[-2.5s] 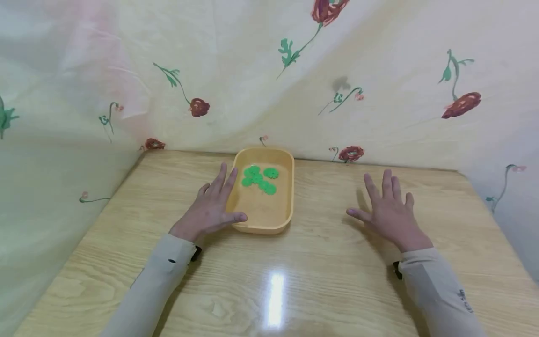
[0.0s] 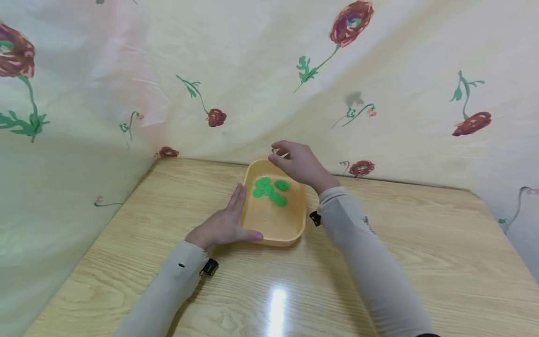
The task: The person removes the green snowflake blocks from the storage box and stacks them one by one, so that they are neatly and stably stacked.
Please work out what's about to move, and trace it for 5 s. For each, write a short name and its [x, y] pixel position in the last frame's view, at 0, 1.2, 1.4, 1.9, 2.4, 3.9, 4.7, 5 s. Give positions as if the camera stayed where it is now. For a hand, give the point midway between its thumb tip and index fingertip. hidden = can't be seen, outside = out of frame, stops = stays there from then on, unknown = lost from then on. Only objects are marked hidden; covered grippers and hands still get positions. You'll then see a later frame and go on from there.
green snowflake block: [262, 188] [262, 188] [262, 188] [265, 174] [266, 158] [305, 163] [307, 176] [316, 179]
right hand: [278, 151] [276, 186] [277, 188] [273, 174] [275, 157] [315, 165] [318, 179] [327, 181]

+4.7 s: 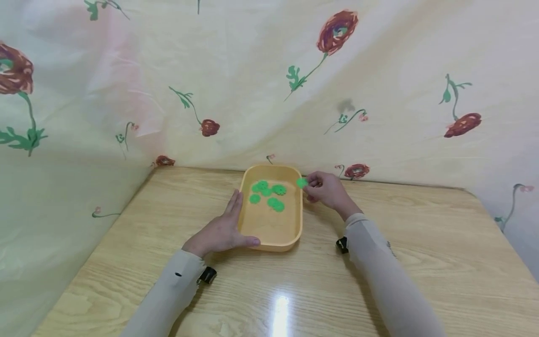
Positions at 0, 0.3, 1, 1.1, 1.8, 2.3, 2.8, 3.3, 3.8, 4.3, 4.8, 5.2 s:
green snowflake block: [302, 183] [311, 186] [351, 192] [351, 193] [347, 196] stops
right hand: [313, 185] [323, 187] [363, 195] [363, 196] [360, 197] [358, 198] [353, 186] [336, 174] [310, 162] [275, 162] [262, 174] [264, 191]

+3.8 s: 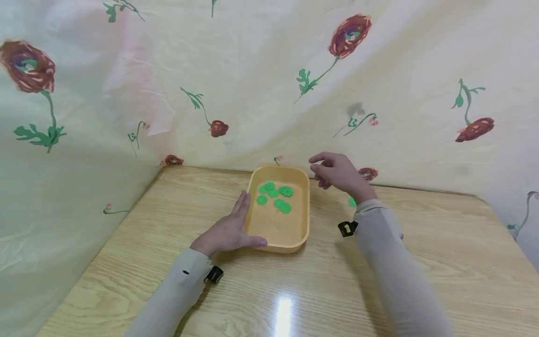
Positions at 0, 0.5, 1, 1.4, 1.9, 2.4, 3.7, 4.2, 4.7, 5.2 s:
green snowflake block: [262, 199] [262, 199] [262, 199] [262, 199] [262, 199] [262, 199] [258, 193] [260, 183] [282, 154] [314, 179]
right hand: [318, 165] [284, 164] [270, 175] [271, 192] [272, 201] [271, 201] [266, 195] [268, 184] [293, 154] [325, 181]

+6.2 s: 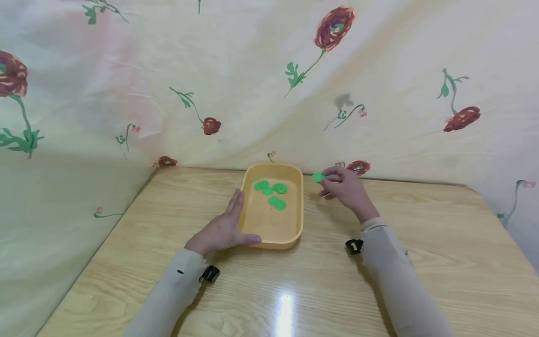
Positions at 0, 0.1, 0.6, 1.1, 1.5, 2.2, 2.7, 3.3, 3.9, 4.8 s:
green snowflake block: [318, 177] [327, 176] [349, 189] [347, 187] [346, 187] [347, 192] stops
right hand: [328, 178] [339, 177] [361, 188] [359, 188] [359, 189] [359, 195] [360, 197] [360, 190] [342, 168] [288, 152]

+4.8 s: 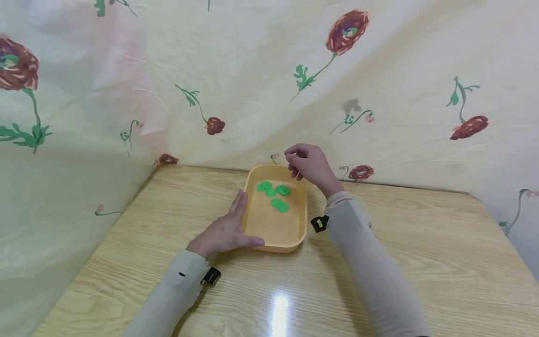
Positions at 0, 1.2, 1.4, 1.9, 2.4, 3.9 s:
right hand: [294, 156] [275, 189] [275, 190] [275, 189] [266, 185] [265, 182]

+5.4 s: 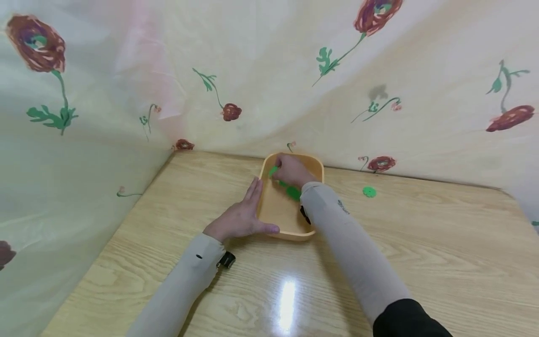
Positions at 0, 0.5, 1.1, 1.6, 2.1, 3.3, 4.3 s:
green snowflake block: [274, 171] [269, 162] [272, 158] [294, 148] [322, 166] [345, 169] [370, 189]
right hand: [283, 173] [279, 165] [282, 162] [305, 151] [334, 169] [357, 173] [382, 191]

